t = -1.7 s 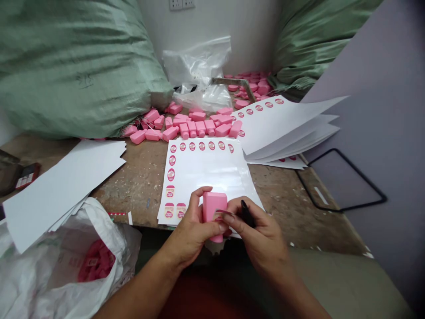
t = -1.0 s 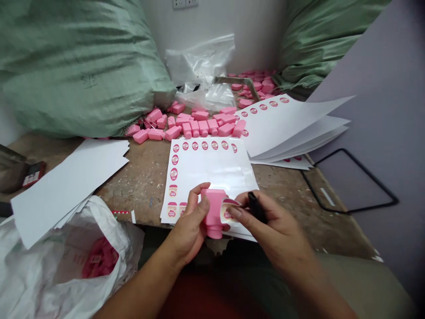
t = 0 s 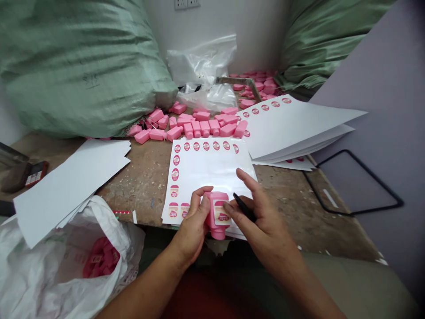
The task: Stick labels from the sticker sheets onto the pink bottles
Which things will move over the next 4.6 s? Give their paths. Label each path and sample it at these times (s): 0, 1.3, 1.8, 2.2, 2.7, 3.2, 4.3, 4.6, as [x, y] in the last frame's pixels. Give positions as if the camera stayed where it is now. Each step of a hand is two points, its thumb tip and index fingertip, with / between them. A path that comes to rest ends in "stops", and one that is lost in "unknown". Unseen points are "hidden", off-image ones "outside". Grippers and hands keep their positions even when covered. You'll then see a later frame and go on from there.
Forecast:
pink bottle: [218, 214] [206, 207] [215, 214] [214, 217] [59, 252] hidden hidden hidden
pink bottle: [142, 136] [142, 136] [142, 136] [142, 136] [142, 136] [142, 135] [194, 195] [195, 193]
black tweezers: [244, 207] [250, 202] [237, 207] [249, 197] [251, 194] hidden [229, 208] [228, 207]
pink and cream label: [222, 213] [211, 208] [215, 211] [215, 217] hidden hidden hidden hidden
left hand: [206, 194]/[211, 190] [211, 197]/[201, 187] [236, 225]/[210, 192] [231, 244]/[209, 196] [82, 233]/[67, 214] [146, 136]/[140, 133] [200, 190]/[198, 184] [200, 189]/[198, 183]
right hand: [227, 203]/[233, 172] [236, 200]/[235, 181] [217, 209]/[220, 192] [230, 194]/[227, 190] [234, 192]/[232, 187] unknown

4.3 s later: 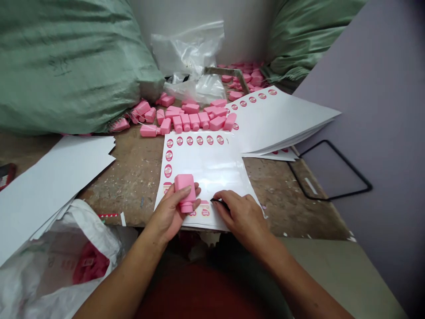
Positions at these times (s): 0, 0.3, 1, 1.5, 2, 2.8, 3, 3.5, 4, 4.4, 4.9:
pink bottle: [185, 192] [186, 191] [185, 190] [189, 194] [192, 183] [191, 184] [191, 184] [190, 184] [190, 184] [190, 185] [205, 201]
black tweezers: [220, 203] [220, 202] [222, 202] [221, 199] [215, 198] [215, 193] [215, 196] [218, 203] [218, 201] [232, 192] [237, 193]
pink and cream label: [205, 209] [205, 209] [205, 209] [205, 209] [205, 209] [205, 209] [205, 209] [205, 209] [205, 209] [212, 201] [212, 203]
left hand: [192, 187]/[189, 180] [192, 186]/[189, 179] [187, 185]/[187, 179] [190, 184]/[190, 178] [197, 176]/[195, 173] [194, 175]/[193, 173] [194, 175]/[193, 173] [194, 175]/[193, 173] [194, 174]/[192, 173] [195, 174]/[191, 172] [194, 179]/[202, 176]
right hand: [218, 200]/[215, 200] [217, 200]/[215, 202] [217, 200]/[217, 203] [218, 198]/[213, 197] [217, 195]/[211, 196] [213, 193]/[207, 195] [212, 196]/[207, 199] [210, 206]/[205, 200] [213, 201]/[209, 196] [218, 193]/[219, 197] [219, 195]/[223, 175]

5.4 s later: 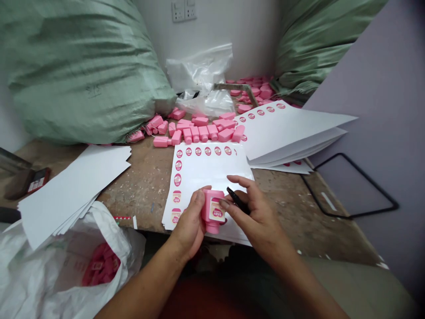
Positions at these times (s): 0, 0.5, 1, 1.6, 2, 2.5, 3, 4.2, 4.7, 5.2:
pink bottle: [213, 210] [214, 210] [218, 213] [216, 212] [215, 213] [214, 212] [213, 212] [195, 218] hidden hidden
pink bottle: [161, 142] [161, 142] [161, 142] [161, 142] [161, 142] [161, 142] [161, 142] [161, 142] [161, 142] [170, 153]
black tweezers: [238, 201] [236, 201] [241, 195] [243, 200] [239, 201] [238, 200] [238, 201] [242, 193] [258, 203] [275, 207]
pink and cream label: [216, 209] [218, 209] [222, 210] [222, 212] [219, 211] [218, 211] [219, 211] [196, 214] hidden hidden
left hand: [200, 189]/[212, 188] [208, 194]/[212, 188] [212, 198]/[216, 194] [206, 194]/[213, 189] [207, 195]/[212, 189] [207, 195]/[212, 190] [220, 203]/[212, 190] [202, 220]/[193, 195] [135, 182]/[130, 166] unknown
right hand: [223, 201]/[226, 181] [223, 199]/[225, 181] [227, 199]/[227, 178] [227, 200]/[228, 177] [225, 201]/[223, 178] [224, 200]/[222, 178] [224, 201]/[221, 178] [224, 194]/[225, 188] [239, 201]/[238, 195] [262, 205]/[258, 202]

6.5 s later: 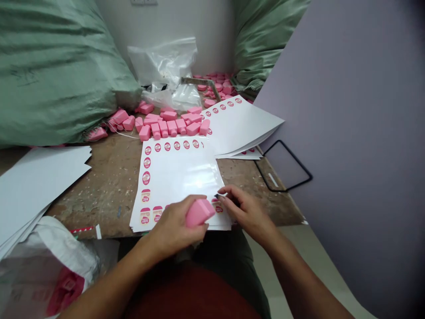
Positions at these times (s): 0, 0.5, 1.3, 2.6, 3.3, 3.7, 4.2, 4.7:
pink bottle: [199, 213] [206, 228] [187, 202] [186, 206] [187, 209] [27, 286] hidden hidden
pink bottle: [145, 132] [145, 132] [145, 132] [145, 132] [145, 132] [145, 132] [144, 131] [127, 137]
black tweezers: [226, 198] [221, 203] [219, 202] [211, 194] [208, 190] [225, 184] [229, 191] [233, 189]
pink and cream label: hidden hidden [205, 208] [190, 203] [190, 207] hidden hidden hidden
left hand: [203, 223]/[206, 199] [203, 240]/[209, 214] [196, 197]/[192, 196] [172, 179]/[193, 184] [204, 218]/[192, 187] [52, 271]/[50, 234] [147, 126]/[143, 126] [129, 124]/[127, 126]
right hand: [220, 197]/[217, 196] [217, 200]/[214, 203] [213, 200]/[214, 202] [196, 192]/[205, 199] [194, 191]/[202, 189] [208, 183]/[214, 183] [214, 189]/[218, 187] [218, 187]/[223, 189]

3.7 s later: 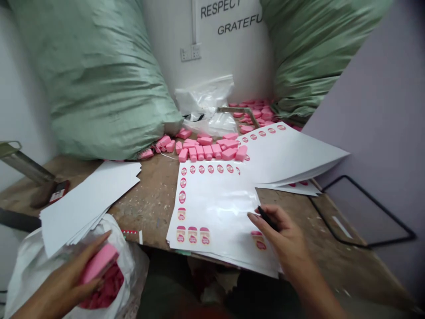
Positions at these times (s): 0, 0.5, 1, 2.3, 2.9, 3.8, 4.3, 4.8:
pink bottle: [183, 155] [183, 153] [173, 158] [257, 268] [257, 268] [250, 265] [246, 263] [237, 252]
black tweezers: [268, 219] [274, 227] [279, 226] [276, 242] [275, 242] [276, 238] [269, 240] [301, 242]
pink and cream label: [259, 241] [259, 241] [259, 241] [259, 241] [259, 241] [259, 241] [258, 241] [280, 236]
left hand: [111, 259]/[112, 228] [189, 151]/[185, 150] [178, 150]/[175, 151] [250, 283]/[264, 246] [250, 283]/[266, 245] [248, 286]/[262, 251] [247, 288]/[254, 262] [250, 276]/[253, 249]
right hand: [248, 214]/[255, 214] [255, 221]/[260, 220] [260, 220]/[266, 223] [268, 237]/[265, 239] [267, 236]/[265, 239] [269, 233]/[266, 235] [260, 232]/[267, 241] [286, 226]/[296, 246]

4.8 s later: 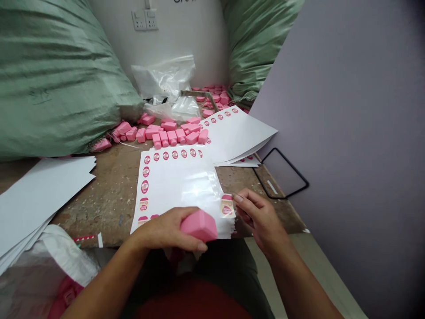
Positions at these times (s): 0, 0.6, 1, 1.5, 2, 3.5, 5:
pink bottle: [199, 227] [189, 217] [190, 217] [190, 216] [189, 216] hidden hidden
black tweezers: [244, 206] [216, 209] [215, 208] [215, 207] [215, 209] [178, 216] [197, 212]
pink and cream label: [227, 206] [189, 215] [190, 214] [190, 213] [190, 211] hidden hidden
left hand: [206, 246]/[210, 221] [171, 193]/[190, 193] [175, 194]/[191, 194] [184, 198]/[192, 194] [199, 212]/[191, 196] [86, 254]/[75, 231] [180, 236]/[190, 221]
right hand: [234, 195]/[242, 210] [199, 204]/[207, 216] [198, 202]/[206, 215] [198, 202]/[206, 214] [199, 202]/[206, 212] [173, 216]/[175, 219] [192, 210]/[194, 210]

